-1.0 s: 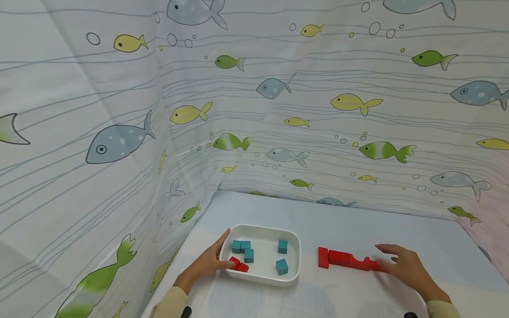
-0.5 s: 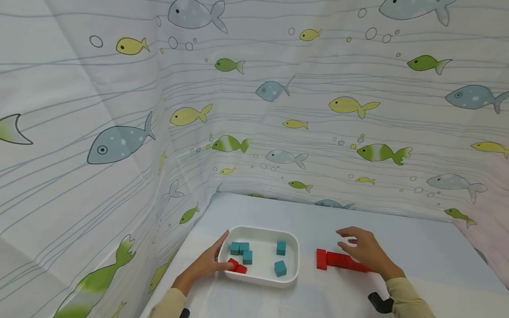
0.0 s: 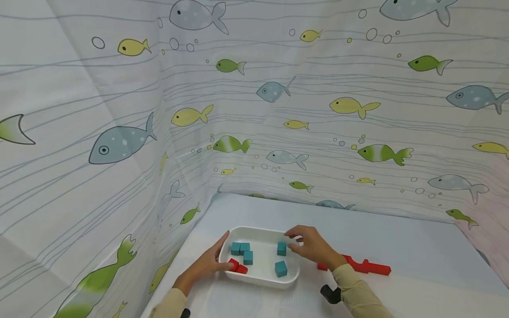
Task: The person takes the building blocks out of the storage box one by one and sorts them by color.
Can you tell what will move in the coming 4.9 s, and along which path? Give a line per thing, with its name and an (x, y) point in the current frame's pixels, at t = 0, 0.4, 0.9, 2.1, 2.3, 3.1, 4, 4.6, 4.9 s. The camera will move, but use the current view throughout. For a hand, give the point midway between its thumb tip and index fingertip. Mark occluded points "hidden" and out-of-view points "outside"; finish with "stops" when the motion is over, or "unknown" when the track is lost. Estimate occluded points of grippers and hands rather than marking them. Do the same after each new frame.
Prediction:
small red block: (242, 269) (242, 269) (242, 269) (242, 267) (243, 268) (258, 257) (306, 244) (348, 253) (363, 253)
right hand: (282, 243) (257, 256) (242, 267) (234, 273) (234, 272) (250, 260) (301, 246) (345, 255) (360, 254)

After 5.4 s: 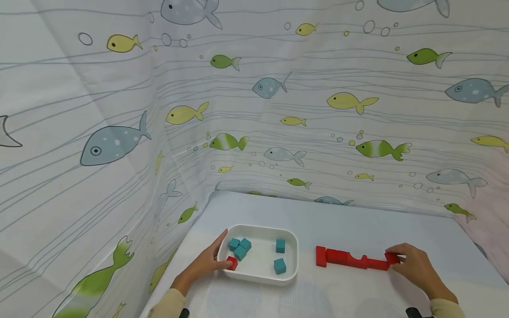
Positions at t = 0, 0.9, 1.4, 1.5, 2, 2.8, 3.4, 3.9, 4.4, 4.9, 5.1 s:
small red block: (391, 257) (394, 270) stops
right hand: (386, 261) (389, 273) (388, 274) (388, 273) (386, 268) (321, 244) (270, 250) (236, 259) (226, 262) (223, 270) (224, 270)

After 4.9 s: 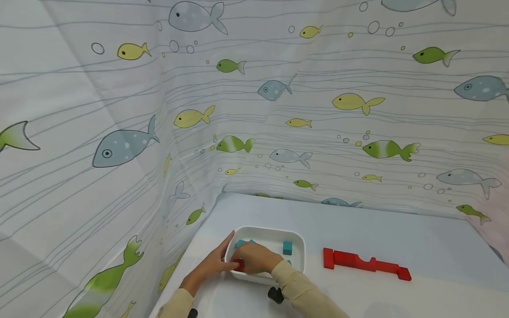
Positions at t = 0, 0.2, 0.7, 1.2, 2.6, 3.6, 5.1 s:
red cube: (239, 265) (238, 265) (238, 265) (238, 259) (320, 239) (397, 254) (416, 273)
right hand: (230, 271) (231, 270) (231, 269) (230, 265) (311, 243) (390, 258) (408, 275)

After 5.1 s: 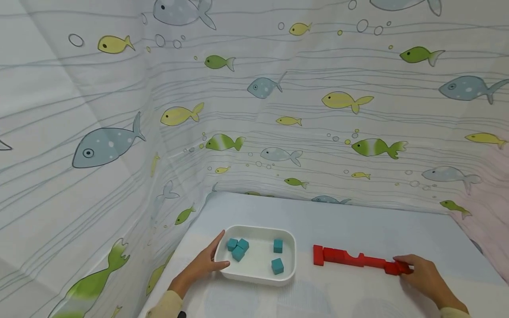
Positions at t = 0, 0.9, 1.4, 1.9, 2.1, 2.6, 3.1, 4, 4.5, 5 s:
teal cube: (278, 246) (278, 246) (278, 246) (278, 246) (278, 246) (278, 246) (277, 248) (292, 241) (315, 262) (318, 273)
right hand: (395, 270) (370, 248) (320, 242) (281, 245) (274, 247) (269, 247) (269, 251) (284, 243) (306, 264) (309, 274)

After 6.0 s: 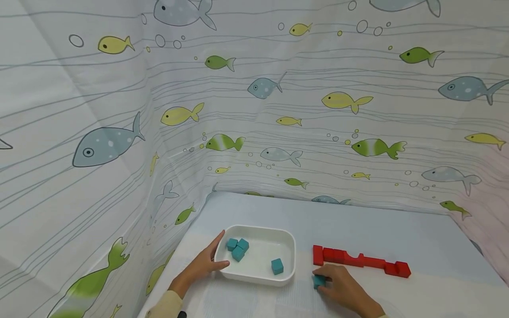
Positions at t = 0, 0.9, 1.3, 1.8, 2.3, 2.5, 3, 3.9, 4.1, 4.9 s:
teal cube: (277, 266) (277, 266) (277, 266) (277, 266) (276, 266) (276, 266) (275, 263) (309, 256) (322, 262) (334, 281)
right hand: (308, 285) (295, 266) (269, 266) (266, 271) (268, 272) (267, 272) (265, 266) (299, 258) (313, 263) (324, 285)

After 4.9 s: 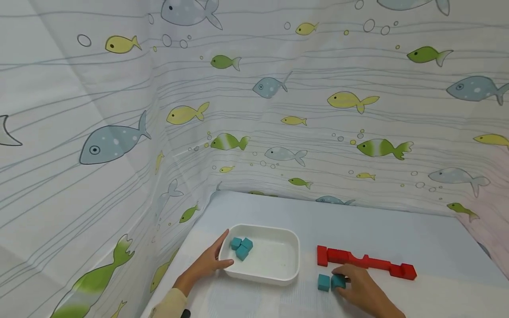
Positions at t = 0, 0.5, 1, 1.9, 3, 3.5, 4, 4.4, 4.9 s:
right hand: (328, 286) (324, 289) (324, 290) (309, 269) (242, 247) stops

